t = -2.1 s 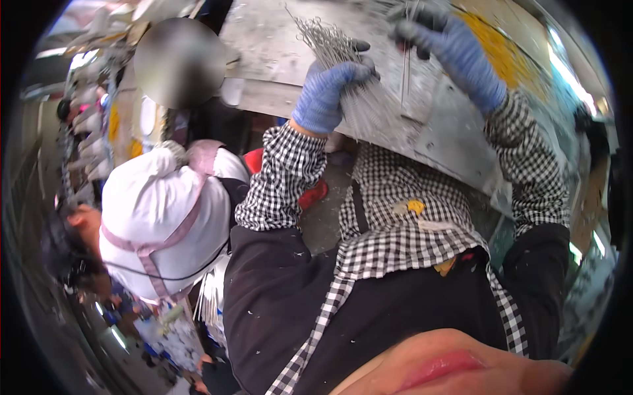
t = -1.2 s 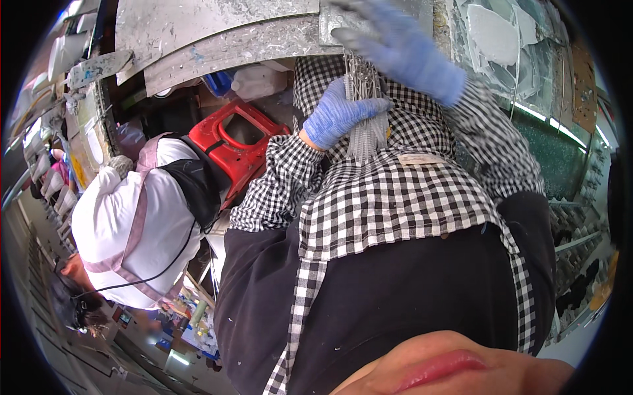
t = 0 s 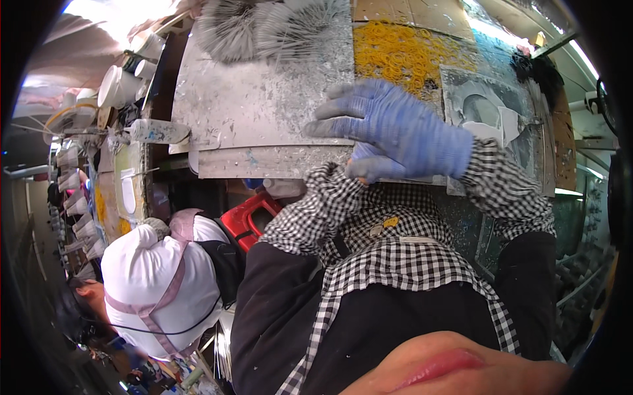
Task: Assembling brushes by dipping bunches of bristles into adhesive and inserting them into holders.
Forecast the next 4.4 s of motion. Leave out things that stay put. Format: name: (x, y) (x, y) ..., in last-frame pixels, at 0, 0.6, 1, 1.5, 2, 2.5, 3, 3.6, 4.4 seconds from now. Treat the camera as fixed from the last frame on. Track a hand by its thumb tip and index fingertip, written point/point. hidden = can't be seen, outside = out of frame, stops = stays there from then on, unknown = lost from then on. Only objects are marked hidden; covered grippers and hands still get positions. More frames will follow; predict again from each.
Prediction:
bundle of thin wire-handled brushes: (362, 171) (349, 108) (288, 63) (287, 66) (283, 74) (281, 82) (282, 118) (296, 94) (384, 128)
left hand: (411, 145)/(416, 132) (350, 121)/(343, 105) (284, 65)/(292, 51) (286, 71)/(289, 51) (289, 83)/(279, 50) (294, 86)/(289, 60) (284, 123)/(283, 105) (311, 111)/(298, 105) (394, 137)/(379, 121)
right hand: (343, 171)/(312, 132) (330, 61)/(326, 49) (324, 41)/(323, 40) (307, 35)/(306, 28) (312, 38)/(307, 30) (283, 63)/(279, 59) (292, 52)/(290, 48) (350, 101)/(345, 81) (389, 161)/(384, 138)

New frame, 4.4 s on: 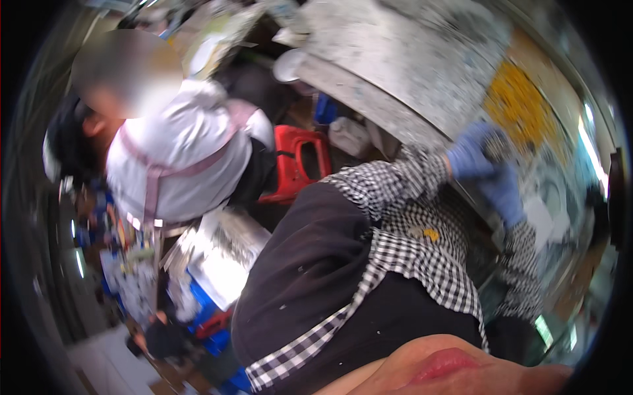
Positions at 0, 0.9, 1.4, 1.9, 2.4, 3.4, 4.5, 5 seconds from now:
bundle of thin wire-handled brushes: (494, 150) (467, 150) (448, 150) (445, 148) (458, 150) (471, 174) (453, 200) (504, 228)
left hand: (501, 164)/(499, 140) (491, 149)/(496, 148) (440, 121)/(449, 113) (444, 121)/(452, 106) (476, 154)/(475, 143) (457, 192)/(488, 155) (438, 219)/(436, 198) (414, 172)/(412, 163)
right hand: (474, 182)/(482, 159) (445, 143)/(444, 102) (498, 177)/(499, 158) (517, 189)/(512, 183) (517, 200)/(519, 206) (457, 190)/(482, 167) (437, 227)/(443, 204) (477, 241)/(485, 228)

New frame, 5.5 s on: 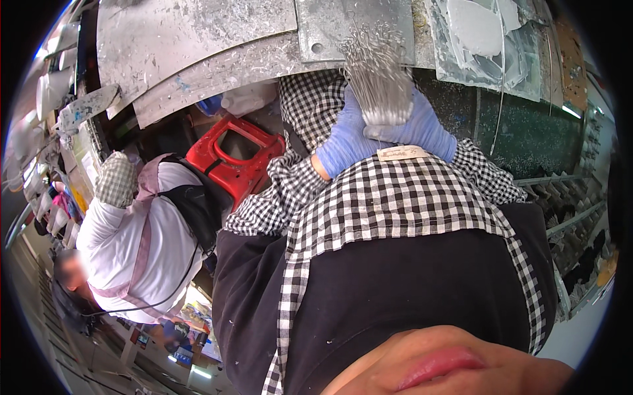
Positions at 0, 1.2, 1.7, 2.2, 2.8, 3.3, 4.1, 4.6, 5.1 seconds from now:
bundle of thin wire-handled brushes: (378, 81) (411, 83) (378, 6) hidden hidden hidden (390, 60) (417, 59) (391, 87)
left hand: (355, 79)/(366, 82) (431, 91)/(437, 39) (399, 9)/outside (417, 31)/outside (395, 3)/outside (405, 18)/outside (392, 85)/(388, 7) (385, 55)/(407, 28) (411, 119)/(377, 98)
right hand: (363, 131)/(371, 74) (387, 93)/(372, 40) (356, 50)/(365, 1) (282, 29)/outside (270, 25)/(248, 2) (303, 69)/(287, 25) (376, 71)/outside (380, 109)/(377, 64) (388, 141)/(384, 112)

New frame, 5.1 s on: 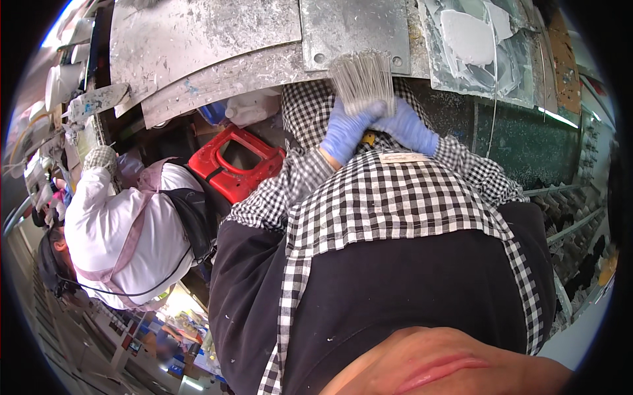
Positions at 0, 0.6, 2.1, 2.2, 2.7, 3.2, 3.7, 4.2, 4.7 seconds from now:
bundle of thin wire-handled brushes: (363, 85) (364, 109) (341, 33) (347, 39) (342, 36) (348, 16) (340, 13) hidden hidden
left hand: (379, 109)/(354, 99) (394, 151)/(377, 120) (369, 38)/(342, 4) (369, 61)/(332, 5) (387, 71)/outside (367, 19)/outside (356, 19)/outside (374, 44)/(363, 19) (363, 53)/(350, 21)
right hand: (363, 133)/(359, 110) (368, 155)/(363, 105) (342, 93)/(342, 26) (338, 98)/(328, 53) (364, 107)/(332, 42) (343, 21)/(337, 11) (335, 45)/outside (269, 79)/(248, 48) (271, 106)/(235, 75)

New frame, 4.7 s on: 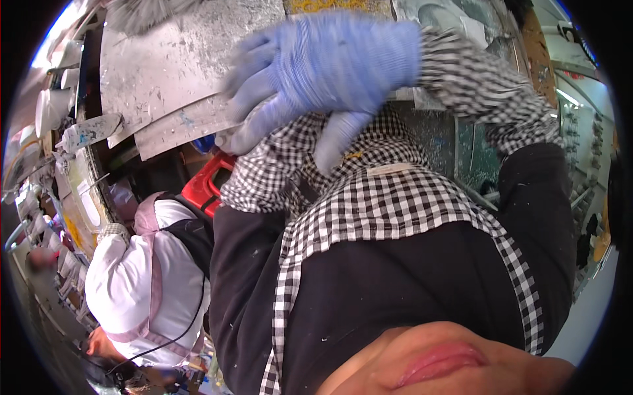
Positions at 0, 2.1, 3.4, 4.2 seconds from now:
bundle of thin wire-handled brushes: hidden (353, 55) (348, 69) (325, 57)
left hand: (383, 98)/(371, 65) (370, 61)/(356, 43) (362, 70)/(355, 47) (344, 60)/(330, 48)
right hand: (309, 160)/(266, 123) (334, 98)/(346, 50) (354, 34)/(352, 28) (326, 20)/(329, 14)

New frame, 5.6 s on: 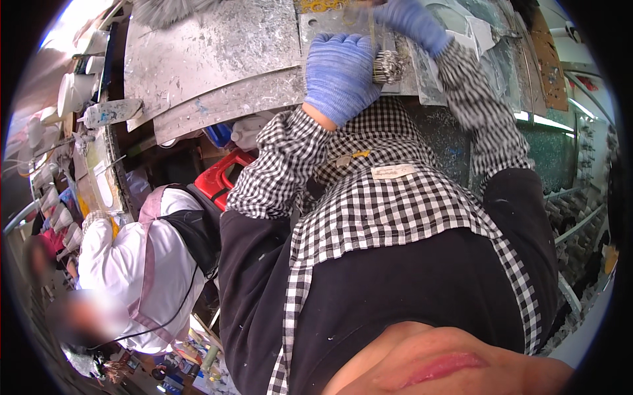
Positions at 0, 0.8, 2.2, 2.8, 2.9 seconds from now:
bundle of thin wire-handled brushes: (376, 67) (350, 71) (366, 40) (356, 49) (366, 44)
yellow rubber band: (373, 32) (345, 47) hidden hidden hidden
left hand: (383, 75)/(369, 49) (383, 65)/(372, 47) (337, 14)/(327, 13) (288, 49)/(301, 40) (288, 57)/(297, 49)
right hand: (350, 3)/outside (368, 16)/(346, 16) (374, 86)/(392, 5) (350, 64)/(331, 33) (365, 59)/(350, 24)

